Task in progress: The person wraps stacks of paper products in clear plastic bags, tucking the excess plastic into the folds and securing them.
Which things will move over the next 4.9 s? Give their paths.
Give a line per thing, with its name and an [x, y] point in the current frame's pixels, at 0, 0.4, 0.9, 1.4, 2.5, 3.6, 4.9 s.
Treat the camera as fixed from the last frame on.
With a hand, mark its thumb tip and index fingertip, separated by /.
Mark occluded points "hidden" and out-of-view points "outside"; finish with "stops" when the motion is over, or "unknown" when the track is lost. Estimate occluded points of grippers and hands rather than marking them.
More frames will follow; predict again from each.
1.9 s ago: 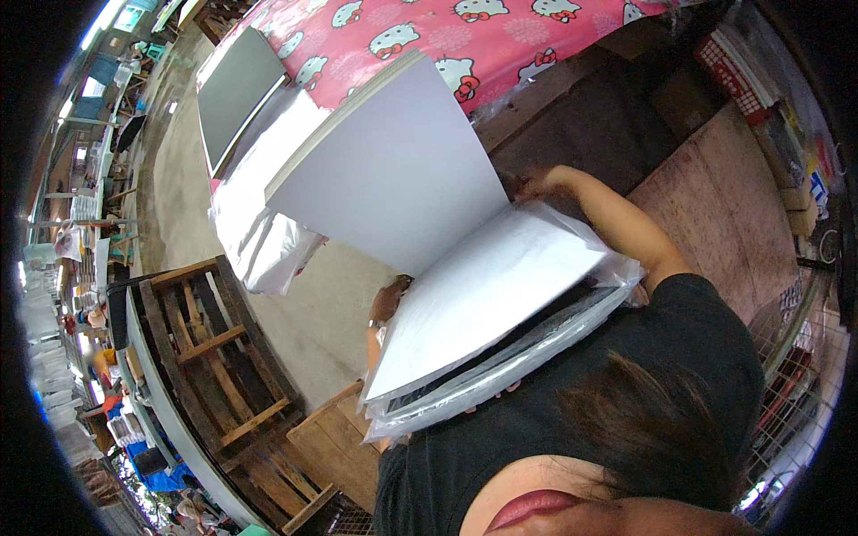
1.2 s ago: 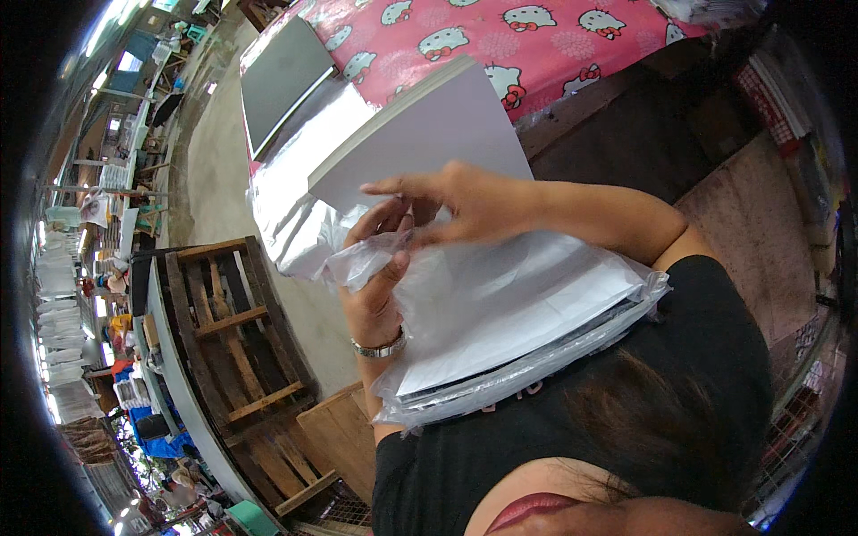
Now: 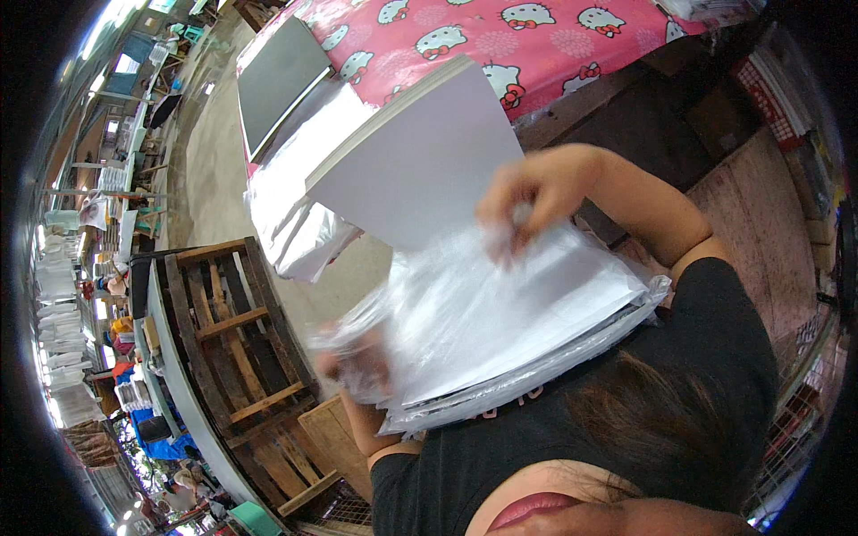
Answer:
black and white paper board: [422, 163] [422, 163] [422, 163] [428, 189] [509, 304] [532, 306] [532, 306]
bunch of clear plastic bags: [416, 295] [444, 246] [462, 216] [432, 231] [340, 294] [413, 233] [488, 219]
left hand: [395, 356]/[392, 327] [401, 326]/[409, 307] [351, 279]/[350, 248] [342, 267]/[313, 238] [336, 292]/[329, 281] [381, 217]/[367, 210] [403, 329]/[398, 293]
right hand: [518, 236]/[506, 246] [527, 168]/[523, 170] [545, 111]/[505, 80] [529, 129]/[500, 93] [519, 250]/[510, 238] [416, 181]/[413, 180] [518, 100]/[497, 107]

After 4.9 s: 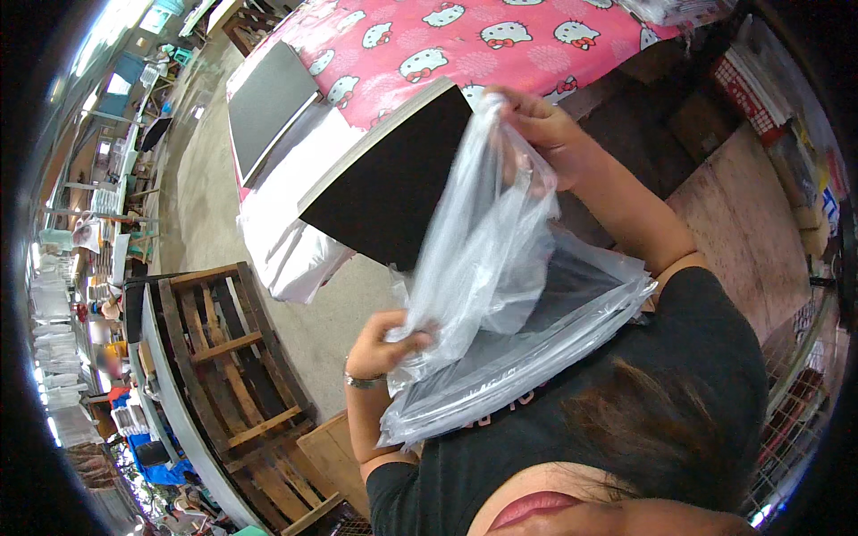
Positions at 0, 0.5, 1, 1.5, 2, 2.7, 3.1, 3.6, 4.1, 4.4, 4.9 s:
black and white paper board: [389, 181] [434, 189] [471, 260] [472, 289] [509, 308] stops
black and white paper board: hidden hidden [424, 179] [424, 179] [424, 179] [424, 179] [424, 179] [424, 179] [424, 179] [429, 196] [454, 262]
bunch of clear plastic bags: [476, 234] [397, 215] [398, 331] [370, 319] [341, 305] [385, 262] [432, 264] [413, 256] [448, 252] [394, 202] [430, 295]
left hand: [398, 343]/[392, 309] [309, 238]/[293, 217] [363, 329]/[355, 318] [371, 322]/[368, 318] [382, 292]/[366, 273] [392, 261]/[363, 237] [362, 341]/[377, 326] [356, 325]/[357, 297] [311, 319]/[326, 280] [308, 241]/[293, 226] [341, 325]/[334, 316]
right hand: [501, 120]/[481, 127] [477, 114]/[444, 73] [553, 203]/[518, 171] [535, 212]/[531, 210] [438, 267]/[405, 237] [386, 203]/[390, 205] [465, 199]/[460, 218] [495, 181]/[486, 193] [534, 186]/[465, 156] [480, 122]/[443, 71] [543, 198]/[506, 155]

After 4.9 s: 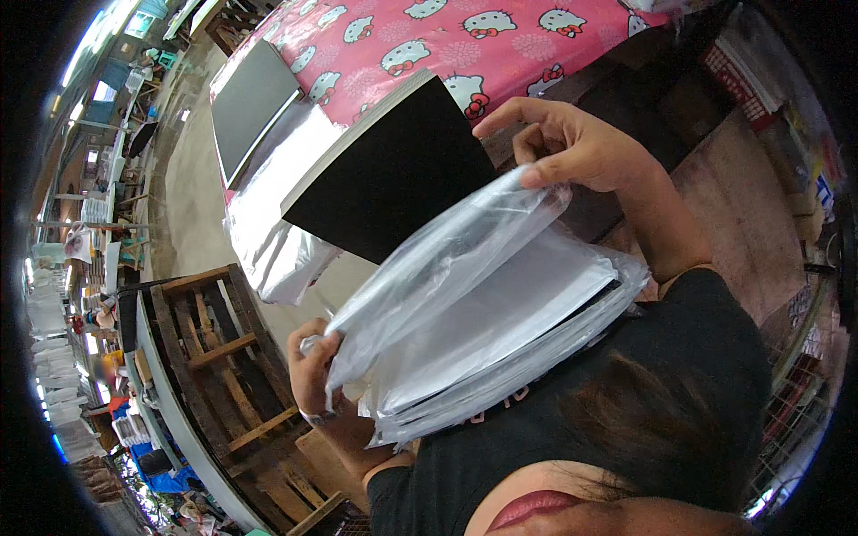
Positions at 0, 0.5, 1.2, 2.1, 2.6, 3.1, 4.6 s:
black and white paper board: [436, 261] [481, 278] [500, 301] stops
black and white paper board: [395, 172] [395, 172] [395, 172] [395, 172] [395, 172] [395, 172] [445, 274]
bunch of clear plastic bags: [416, 295] [395, 284] [366, 268] [408, 293] [379, 309] [445, 223] [402, 337]
left hand: [329, 329]/[321, 320] [419, 301]/[420, 293] [365, 257]/[346, 220] [348, 272]/[350, 280] [289, 336]/[290, 298] [389, 330]/[381, 296] [343, 342]/[332, 326]
right hand: [527, 189]/[488, 146] [527, 213]/[521, 212] [388, 224]/[368, 197] [399, 266]/[392, 246] [474, 267]/[452, 269] [463, 119]/[450, 121] [542, 194]/[517, 173]

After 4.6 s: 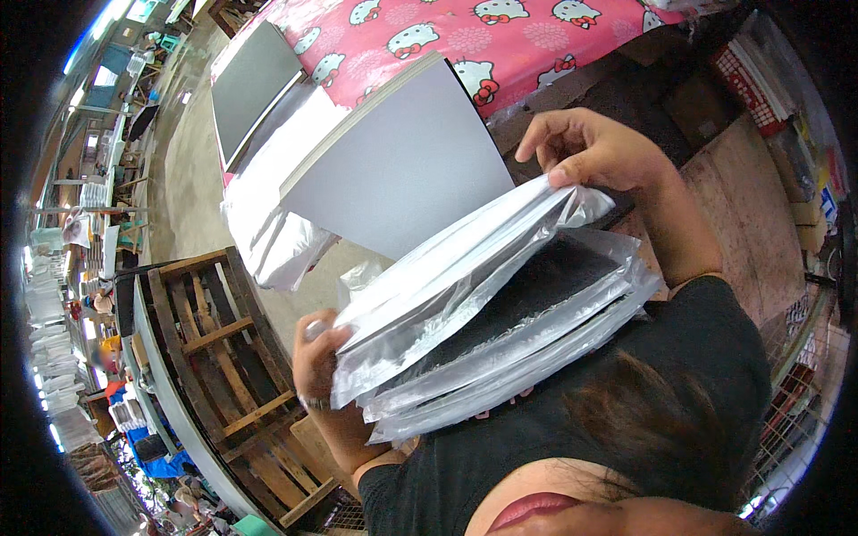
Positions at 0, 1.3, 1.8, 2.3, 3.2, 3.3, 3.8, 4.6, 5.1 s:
black and white paper board: [449, 265] [485, 290] [507, 295] stops
black and white paper board: [402, 167] [402, 167] [402, 167] [402, 167] [402, 167] [402, 167] [415, 176] [449, 232] [431, 272]
bunch of clear plastic bags: [402, 328] [304, 324] [387, 245] [417, 265] [393, 246] [438, 210] [373, 161] hidden hidden
left hand: [340, 331]/[329, 314] [285, 320]/[278, 313] [378, 243]/[341, 203] [343, 280]/[347, 266] [311, 303]/[314, 270] [371, 320]/[381, 292] [296, 231]/[280, 210] [401, 314]/[401, 316] [394, 316]/[393, 316]
right hand: [553, 186]/[527, 164] [503, 251]/[494, 240] [398, 194]/[400, 191] [482, 226]/[472, 234] [476, 163]/[471, 166] [512, 108]/[486, 107] [465, 100]/[433, 60] [544, 206]/[532, 201] [557, 209]/[535, 190]

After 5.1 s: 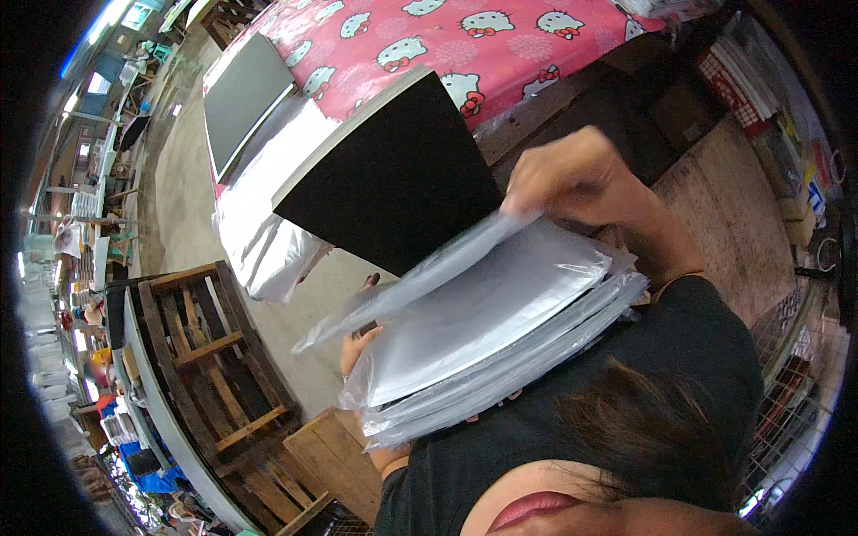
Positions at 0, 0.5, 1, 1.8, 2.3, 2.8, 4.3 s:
black and white paper board: [422, 275] [463, 288] [463, 320] [499, 302] stops
bunch of clear plastic bags: hidden hidden hidden [267, 218] [242, 203] [369, 307] [383, 233]
left hand: [385, 325]/[384, 326] [396, 308]/[392, 307] [392, 297]/[384, 291] [300, 262]/[282, 247] [170, 227]/[176, 221] [345, 397]/[332, 368] [307, 220]/[331, 205]
right hand: [543, 213]/[521, 195] [533, 231]/[529, 222] [493, 295]/[456, 304] [421, 201]/[398, 191] [356, 172]/[332, 155] [456, 358]/[434, 359] [377, 182]/[383, 180]

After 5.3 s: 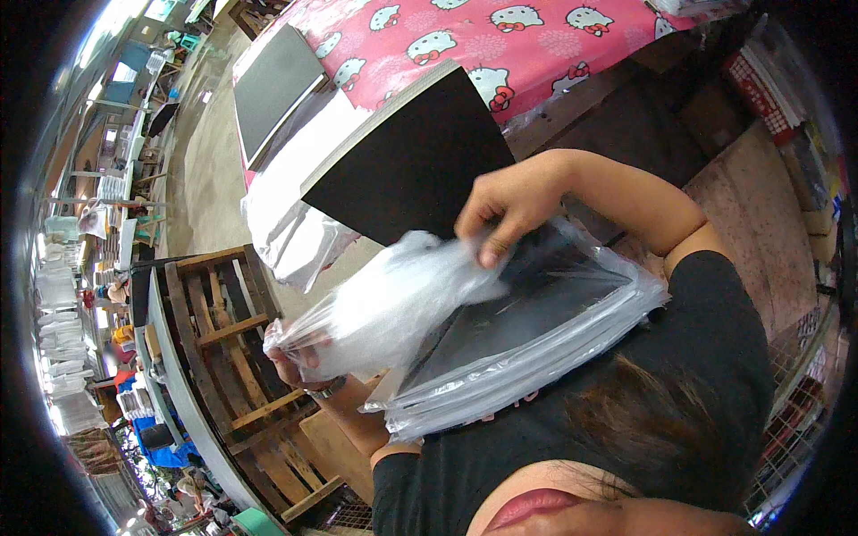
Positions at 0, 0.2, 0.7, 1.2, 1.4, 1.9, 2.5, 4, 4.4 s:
black and white paper board: [413, 161] [413, 161] [413, 161] [427, 168] [427, 211] [477, 257] [501, 294] stops
bunch of clear plastic bags: [389, 306] [476, 223] [410, 266] [406, 209] [403, 273] [389, 285] [374, 298] [416, 249] [427, 217]
left hand: [358, 336]/[365, 315] [391, 334]/[391, 313] [310, 327]/[330, 285] [328, 238]/[309, 209] [325, 289]/[312, 269] [426, 286]/[417, 281] [371, 304]/[359, 278] [342, 324]/[349, 286] [339, 283]/[342, 254]
right hand: [482, 243]/[487, 247] [484, 130]/[478, 150] [511, 182]/[471, 167] [491, 109]/[463, 79] [531, 151]/[501, 124] [556, 210]/[551, 206] [464, 256]/[432, 222] [488, 174]/[471, 180] [499, 118]/[465, 90]

